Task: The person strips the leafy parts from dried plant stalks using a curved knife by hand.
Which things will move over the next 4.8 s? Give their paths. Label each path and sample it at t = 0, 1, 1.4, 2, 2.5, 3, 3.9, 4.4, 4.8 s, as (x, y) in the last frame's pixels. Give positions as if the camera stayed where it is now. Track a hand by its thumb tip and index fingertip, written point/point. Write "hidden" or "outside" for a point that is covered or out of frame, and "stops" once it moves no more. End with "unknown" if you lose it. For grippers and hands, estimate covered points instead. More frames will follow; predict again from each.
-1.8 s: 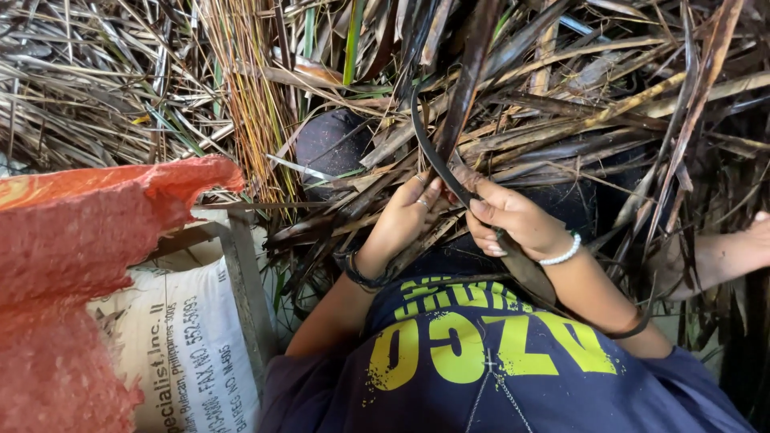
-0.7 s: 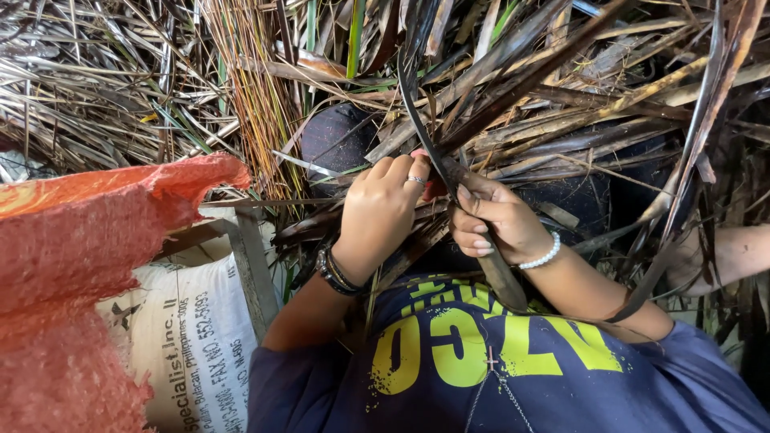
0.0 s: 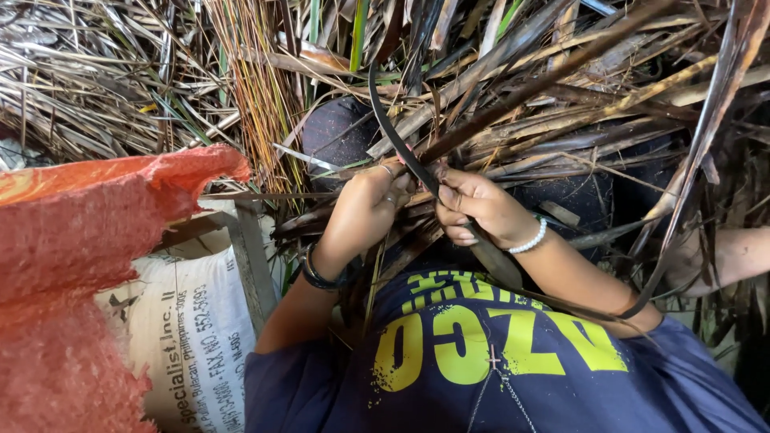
curved knife with wooden handle: (433, 186) (435, 179) (554, 119) (515, 106) (657, 48) (671, 71) (700, 116) (736, 142) (463, 158)
long dried brown leaf stalk: (529, 89) (529, 97) (512, 112) (552, 77) (538, 101) (552, 127) (532, 120) (556, 112) (567, 109)
left hand: (402, 185)/(407, 177) (405, 183)/(404, 169) (332, 205)/(338, 199) (477, 179)/(460, 117) (342, 218)/(360, 201) (365, 216)/(361, 188) (374, 184)/(368, 175) (392, 183)/(389, 161) (436, 187)/(427, 170)
right hand: (440, 190)/(421, 188) (438, 178)/(437, 188) (548, 117)/(548, 107) (523, 125)/(522, 143) (654, 47)/(666, 71) unknown

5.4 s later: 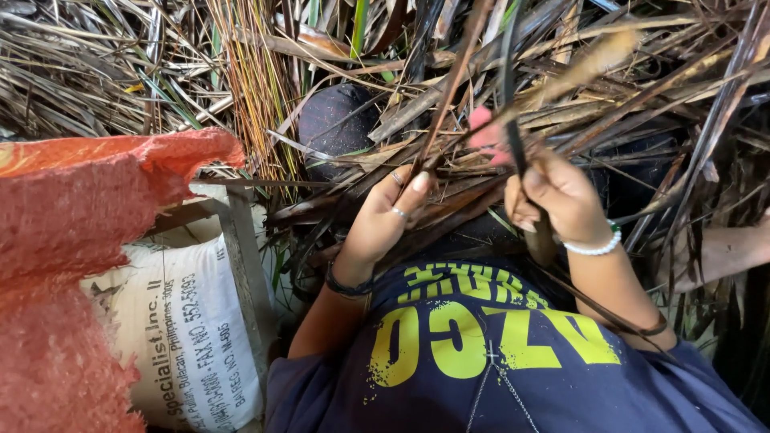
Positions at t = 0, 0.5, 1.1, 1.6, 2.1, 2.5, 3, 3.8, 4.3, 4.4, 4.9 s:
curved knife with wooden handle: (519, 156) (507, 232) (683, 186) (465, 195) (465, 204) (460, 194) (461, 204) (448, 194) (442, 197) (465, 181) (531, 133)
long dried brown leaf stalk: (455, 84) (436, 82) (515, 104) (564, 128) (562, 117) (563, 123) (560, 131) (564, 122) (562, 110) (556, 103) (522, 107)
left hand: (425, 179)/(432, 184) (416, 159)/(430, 158) (440, 172)/(438, 160) (441, 179)/(464, 169) (447, 203)/(454, 219) (443, 212)/(448, 191) (424, 207)/(437, 224) (427, 200)/(428, 184) (414, 194)/(417, 181) (410, 192)/(414, 181) (385, 201)/(395, 193)
right hand: (533, 170)/(503, 150) (502, 253)/(469, 217) outside/(750, 178) (483, 204)/(458, 181) (485, 214)/(454, 203) (473, 193)/(464, 202) (472, 208)/(455, 212) (457, 195)/(450, 210) (456, 203)/(437, 175) (460, 191)/(454, 183) (529, 137)/(536, 144)

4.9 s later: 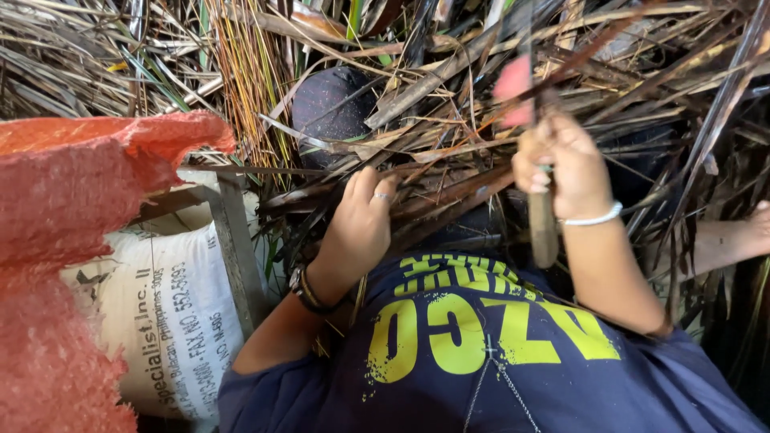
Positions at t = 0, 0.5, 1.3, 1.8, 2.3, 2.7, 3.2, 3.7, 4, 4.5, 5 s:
curved knife with wooden handle: (537, 126) (587, 100) (521, 127) (659, 65) (730, 135) (510, 127) (620, 76) (465, 178) (457, 159) (497, 149) (471, 157)
long dried brown leaf stalk: (529, 99) (534, 105) (532, 99) (512, 119) (523, 128) (577, 113) (539, 86) (534, 113) (531, 120) (550, 113) (532, 103)
left hand: (385, 192)/(395, 185) (329, 216)/(350, 193) (390, 202)/(399, 193) (299, 233)/(318, 215) (325, 199)/(325, 190) (441, 196)/(447, 156) (381, 191)/(410, 166) (414, 163)/(424, 143) (435, 169)/(437, 167) (372, 140)/(342, 101) (452, 193)/(449, 194)
right hand: (534, 130)/(542, 138) (589, 101)/(571, 94) (529, 143)/(514, 122) (652, 74)/(670, 25) outside (518, 140)/(508, 176) (630, 71)/(618, 92) (475, 191)/(475, 206) (465, 164)/(441, 155) (503, 147)/(500, 177) (484, 163)/(455, 146)

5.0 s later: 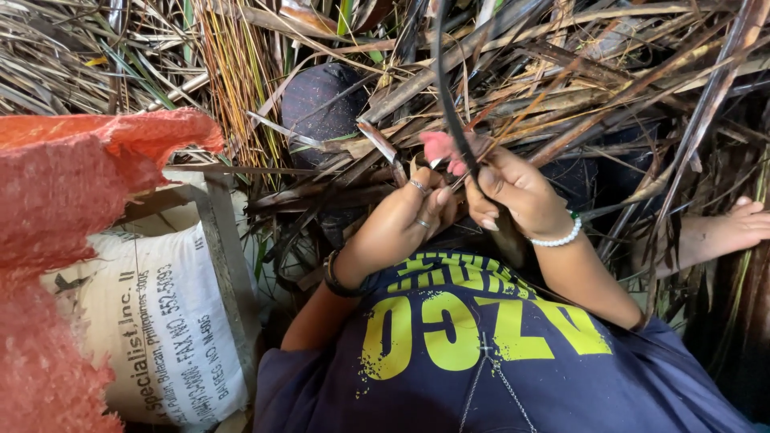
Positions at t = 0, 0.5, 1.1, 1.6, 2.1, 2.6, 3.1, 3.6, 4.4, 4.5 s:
curved knife with wooden handle: (469, 162) (458, 178) (512, 133) (498, 160) (488, 160) (484, 152) (508, 129) (520, 125) (469, 168) (476, 155)
long dried brown leaf stalk: (529, 108) (530, 120) (526, 103) (522, 103) (506, 112) (464, 125) (463, 119) (470, 126) (456, 154) (451, 157)
left hand: (451, 198)/(447, 199) (441, 196)/(445, 187) (421, 189)/(432, 184) (413, 195)/(419, 179) (400, 209)/(409, 198) (371, 214)/(376, 237) (381, 223)/(389, 205) (382, 214)/(398, 214) (374, 222)/(389, 233) (373, 223)/(387, 235)
right hand: (483, 168)/(454, 151) (467, 187)/(443, 165) (513, 153)/(502, 165) (492, 180)/(480, 186) (481, 182)/(457, 153) (489, 167)/(461, 121) (518, 147)/(500, 115) (529, 138)/(508, 117) (476, 179)/(451, 154) (483, 164)/(458, 145)

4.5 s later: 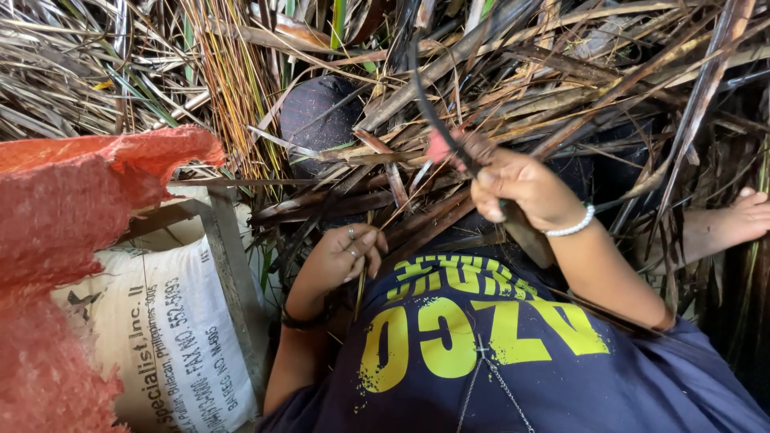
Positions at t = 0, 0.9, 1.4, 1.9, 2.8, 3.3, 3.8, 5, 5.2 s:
curved knife with wooden handle: (469, 162) (522, 123) (566, 97) (477, 155) (520, 121) (523, 124) (491, 147) (466, 181) (492, 144)
long dried brown leaf stalk: (445, 165) (456, 150) (461, 154) (442, 164) (450, 161) (483, 130) (463, 150) stops
left hand: (372, 232)/(387, 244) (347, 261)/(354, 279) (340, 268)/(348, 286) (354, 262)/(365, 262) (343, 272)/(353, 268) (419, 204)/(430, 205) (408, 211)/(420, 227) (426, 205)/(440, 210) (419, 210)/(433, 216)
right hand: (477, 171)/(451, 153) (516, 131)/(495, 90) (563, 88)/(552, 52) (478, 162)/(458, 156) (523, 129)/(502, 109) (528, 130)/(509, 108) (489, 145)/(468, 140) (477, 189)/(452, 178) (503, 156)/(488, 150)

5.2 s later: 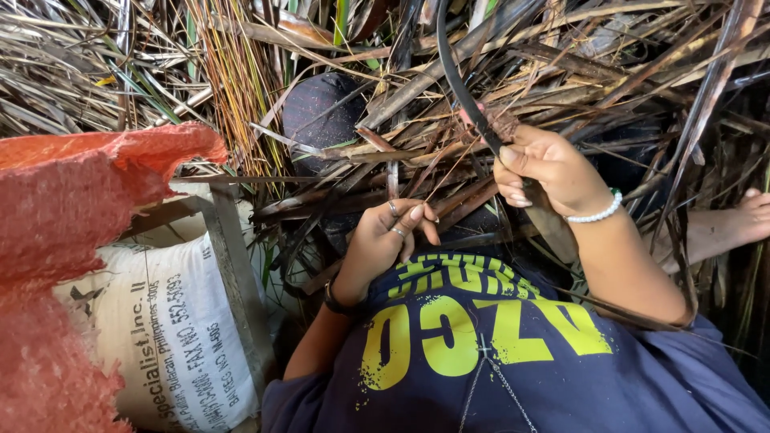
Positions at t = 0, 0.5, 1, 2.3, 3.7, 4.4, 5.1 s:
curved knife with wooden handle: (493, 142) (514, 124) (516, 121) (468, 174) (607, 51) (467, 176) (594, 56)
long dried brown leaf stalk: (469, 147) (468, 143) (470, 143) (447, 162) (464, 130) (447, 154) (456, 148)
left hand: (419, 208)/(433, 214) (407, 214)/(421, 227) (405, 225)/(417, 236) (399, 231)/(404, 234) (364, 253)/(363, 266) (388, 234)/(395, 240) (355, 256)/(356, 268)
right hand: (504, 154)/(490, 148) (520, 135)/(502, 113) (525, 130)/(501, 108) (471, 178)/(460, 185) (600, 71)/outside (473, 180)/(466, 186) (589, 84)/(575, 14)

